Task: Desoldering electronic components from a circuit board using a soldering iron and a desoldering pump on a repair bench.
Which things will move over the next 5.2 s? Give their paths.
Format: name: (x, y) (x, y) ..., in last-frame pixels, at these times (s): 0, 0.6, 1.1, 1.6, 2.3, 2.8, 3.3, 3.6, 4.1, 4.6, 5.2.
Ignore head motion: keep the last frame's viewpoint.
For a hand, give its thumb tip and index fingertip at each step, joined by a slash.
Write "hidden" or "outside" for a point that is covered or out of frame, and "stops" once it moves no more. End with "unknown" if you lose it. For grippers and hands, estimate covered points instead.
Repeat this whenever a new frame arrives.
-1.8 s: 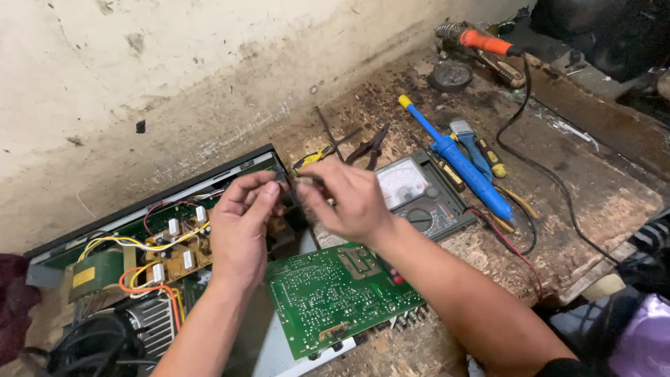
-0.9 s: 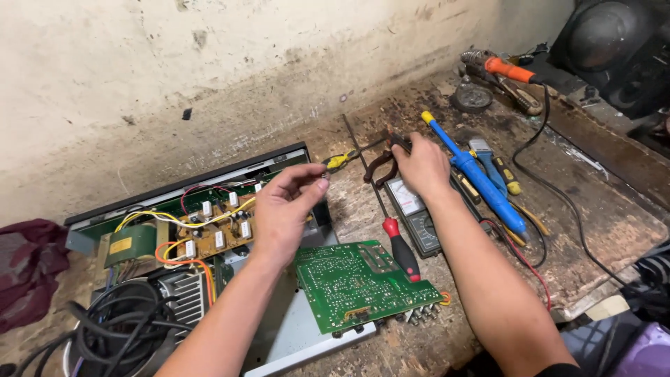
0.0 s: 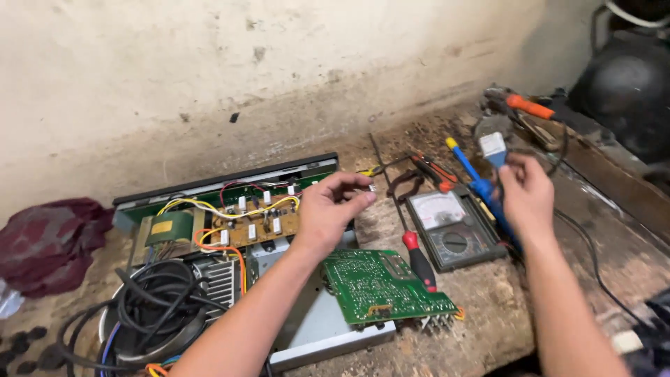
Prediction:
green and tan circuit board: (379, 285) (379, 285) (379, 285) (379, 285) (379, 285) (379, 285) (379, 285) (390, 283) (405, 267) (412, 231) (406, 226)
blue-handled brush: (495, 153) (420, 213) (429, 201) (423, 223) (420, 176) stops
small electronic component: (371, 188) (385, 193) (390, 196) (389, 200) (411, 215) (446, 227) (485, 239) (510, 248) (538, 226) (508, 216) (443, 219)
left hand: (374, 197)/(370, 183) (387, 200)/(382, 184) (392, 202)/(387, 186) (390, 206)/(388, 196) (409, 219)/(409, 218) (400, 207)/(398, 194) (407, 223)/(406, 207) (409, 346)/(411, 287) (413, 270)/(398, 263) (417, 179)/(381, 202) (406, 215)/(386, 181)
right hand: (503, 168)/(503, 160) (434, 226)/(435, 209) (451, 220)/(442, 211) (454, 237)/(445, 228) (406, 238)/(414, 214) (439, 275)/(446, 300) outside/(522, 351) (518, 255)/(515, 241) (544, 227)/(549, 215) (508, 219)/(508, 214) (451, 222)/(448, 215)

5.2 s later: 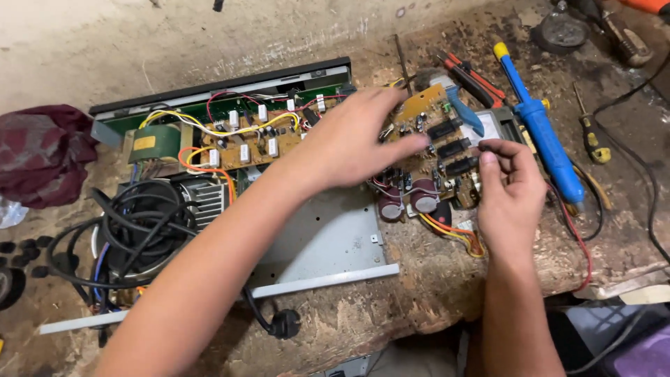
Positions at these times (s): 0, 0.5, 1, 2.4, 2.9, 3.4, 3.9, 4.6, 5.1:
green and tan circuit board: (427, 157) (422, 162) (420, 164) (420, 164) (411, 161) (406, 152) stops
small electronic component: (476, 151) (466, 156) (457, 157) (451, 162) (420, 174) hidden hidden hidden hidden
left hand: (429, 143)/(408, 96) (407, 134)/(393, 113) (402, 132)/(389, 121) (401, 133)/(386, 129) (398, 132)/(381, 139) (387, 135)/(372, 142) stops
right hand: (488, 156)/(485, 146) (480, 161)/(476, 152) (455, 165)/(477, 146) (452, 167)/(461, 152) (421, 176)/(422, 167) (403, 178)/(407, 171) (404, 176)/(404, 168) (403, 178)/(406, 168) (404, 179)/(408, 172)

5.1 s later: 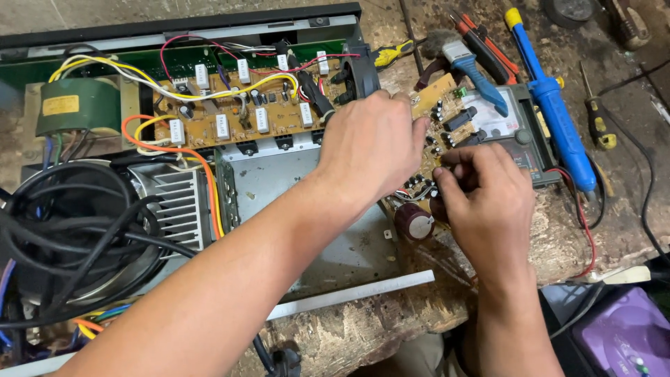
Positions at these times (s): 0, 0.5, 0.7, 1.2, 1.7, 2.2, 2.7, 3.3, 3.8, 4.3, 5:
green and tan circuit board: (435, 138) (437, 139) (436, 139) (443, 148) (447, 148) (449, 147) (452, 148) (452, 147) (450, 146) (444, 143) (436, 139)
small electronic component: hidden hidden hidden (493, 157) (489, 160) (488, 162) (499, 160) (514, 156) (502, 152) (455, 164) hidden
right hand: (440, 172)/(447, 164) (442, 170)/(458, 159) (447, 167)/(455, 162) (496, 162)/(511, 138) (489, 168)/(504, 144) (486, 166)/(507, 151) (493, 167)/(508, 147) (518, 159)/(527, 144) (503, 159)/(516, 137) (458, 164)/(459, 158) (450, 163)/(450, 154)

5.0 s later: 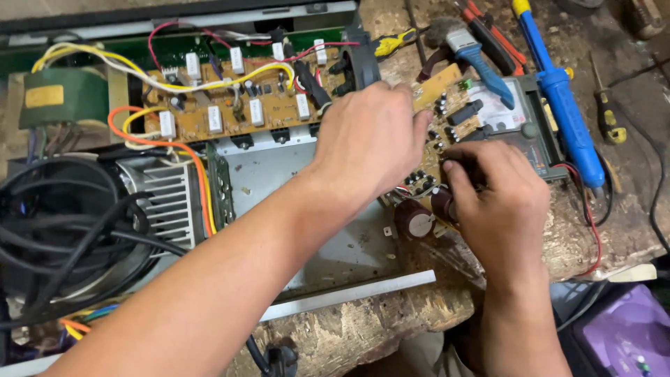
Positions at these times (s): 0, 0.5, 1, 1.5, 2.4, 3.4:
right hand: (451, 161)/(452, 151) (450, 158)/(459, 149) (449, 159)/(460, 145) (447, 161)/(460, 146) (444, 161)/(451, 159) (451, 177)/(449, 161)

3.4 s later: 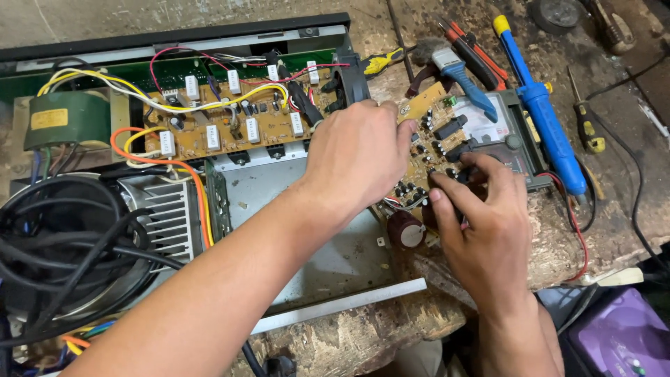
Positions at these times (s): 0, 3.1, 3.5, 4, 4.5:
green and tan circuit board: (424, 152) (495, 129) (527, 121) (574, 130) (489, 159)
left hand: (409, 120)/(387, 130) (400, 204)/(384, 197) (464, 165)/(486, 148) (474, 70)/(516, 118) (459, 199)/(454, 200)
right hand: (437, 189)/(434, 174) outside (591, 230)/(605, 199) (635, 210)/(642, 185) (645, 203)/(634, 145)

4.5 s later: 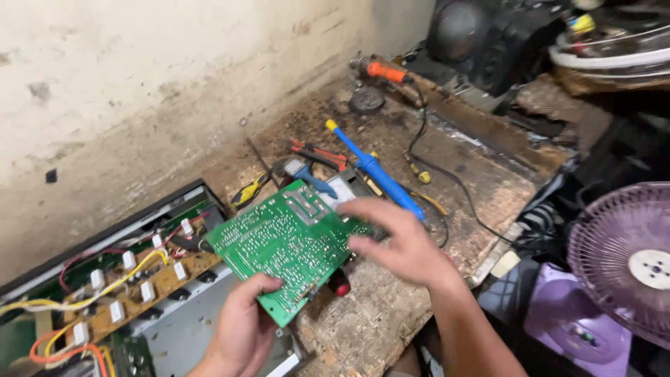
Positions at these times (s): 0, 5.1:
orange and black utility knife: (319, 156) (397, 212)
right hand: (347, 245)/(338, 211) (398, 194)/(390, 183)

